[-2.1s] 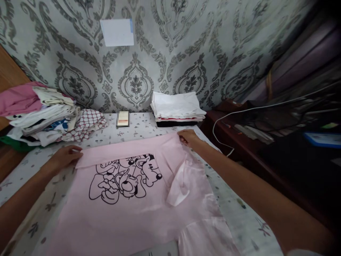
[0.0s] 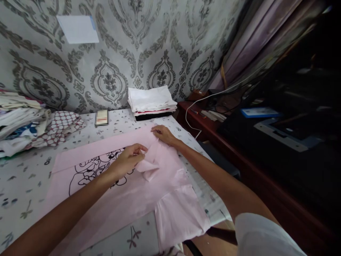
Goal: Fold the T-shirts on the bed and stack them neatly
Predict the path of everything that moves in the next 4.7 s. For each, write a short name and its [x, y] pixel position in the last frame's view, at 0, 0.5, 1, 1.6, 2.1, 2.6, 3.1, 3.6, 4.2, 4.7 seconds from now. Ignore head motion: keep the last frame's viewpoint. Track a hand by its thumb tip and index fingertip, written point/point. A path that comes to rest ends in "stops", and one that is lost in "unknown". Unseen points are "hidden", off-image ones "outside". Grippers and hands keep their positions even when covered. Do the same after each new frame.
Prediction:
left hand: [147, 158]/[149, 154] [148, 137]/[149, 134] [146, 157]/[139, 157] [149, 163]/[144, 158] [142, 177]/[136, 166] [146, 172]/[149, 170] [133, 147]/[135, 146] [84, 145]/[84, 146] [78, 146]/[75, 149] [117, 168]/[121, 161]
right hand: [155, 133]/[150, 132] [159, 125]/[155, 127] [166, 167]/[165, 166] [167, 170]/[164, 161] [168, 186]/[165, 171] [172, 179]/[168, 172] [172, 163]/[170, 161] [154, 125]/[154, 127] [155, 124]/[154, 125] [112, 152]/[107, 152]

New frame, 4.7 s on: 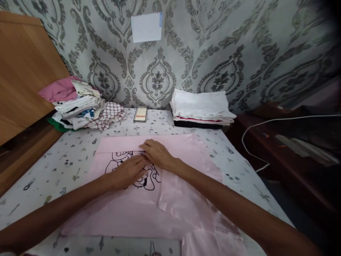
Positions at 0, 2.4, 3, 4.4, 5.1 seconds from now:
right hand: [145, 152]/[141, 150] [196, 131]/[196, 138] [199, 134]/[197, 136] [208, 206]/[199, 190] [203, 218]/[197, 195]

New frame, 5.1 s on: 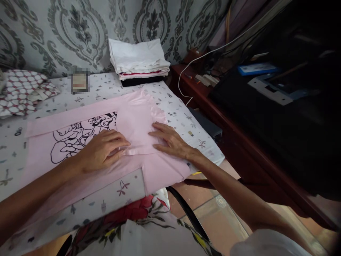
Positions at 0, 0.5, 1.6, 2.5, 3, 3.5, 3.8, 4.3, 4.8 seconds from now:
pink T-shirt with cartoon print: [108, 142] [106, 144] [113, 147] [115, 149] [115, 149] [113, 146] [114, 147] [115, 147] [107, 143]
left hand: [125, 151]/[130, 147] [153, 166]/[160, 146] [138, 103]/[141, 104] [101, 101]/[101, 103] [100, 99]/[101, 101] [109, 102]/[112, 101] [123, 107]/[122, 100] [135, 105]/[134, 98] [146, 134]/[147, 119]
right hand: [154, 145]/[149, 133] [188, 153]/[187, 162] [191, 157]/[193, 169] [139, 83]/[141, 84] [139, 82]/[141, 84] unknown

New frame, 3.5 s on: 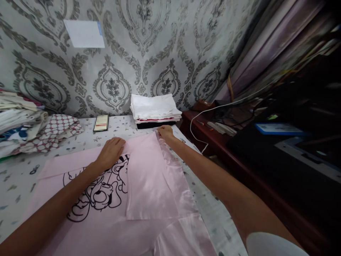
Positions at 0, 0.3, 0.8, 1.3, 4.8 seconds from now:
pink T-shirt with cartoon print: [118, 199] [119, 199] [120, 198] [113, 196] [109, 210]
left hand: [123, 146]/[126, 144] [136, 152]/[135, 143] [147, 151]/[147, 141] [158, 191]/[160, 169] [141, 223]/[142, 223]

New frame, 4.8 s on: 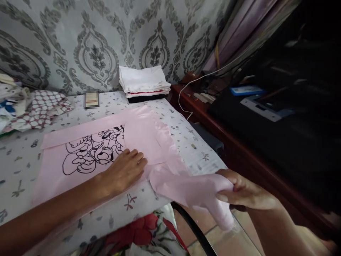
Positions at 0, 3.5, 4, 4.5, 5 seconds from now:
pink T-shirt with cartoon print: [115, 158] [108, 145] [116, 142] [115, 143] [115, 145]
left hand: [140, 166]/[141, 167] [77, 148]/[76, 144] [133, 107]/[136, 108] [124, 103]/[126, 102] [125, 108]/[123, 107]
right hand: [218, 195]/[221, 198] [137, 102]/[138, 100] [154, 110]/[155, 115] [174, 139]/[171, 137] [173, 139]/[172, 139]

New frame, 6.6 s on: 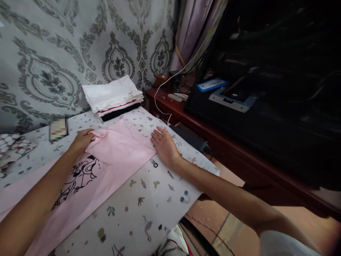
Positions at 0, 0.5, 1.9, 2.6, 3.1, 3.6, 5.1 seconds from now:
pink T-shirt with cartoon print: [88, 178] [88, 176] [89, 176] [89, 177] [90, 179] [88, 179] [76, 188]
left hand: [97, 136]/[99, 133] [97, 137]/[99, 134] [96, 136]/[100, 135] [95, 138]/[97, 136] [101, 133]/[103, 130] [102, 131]/[103, 130] [71, 179]/[79, 181]
right hand: [164, 127]/[156, 126] [163, 127]/[156, 127] [133, 101]/[124, 107] [149, 142]/[152, 148] [157, 156]/[156, 157] [159, 153]/[158, 155] [129, 148]/[130, 150]

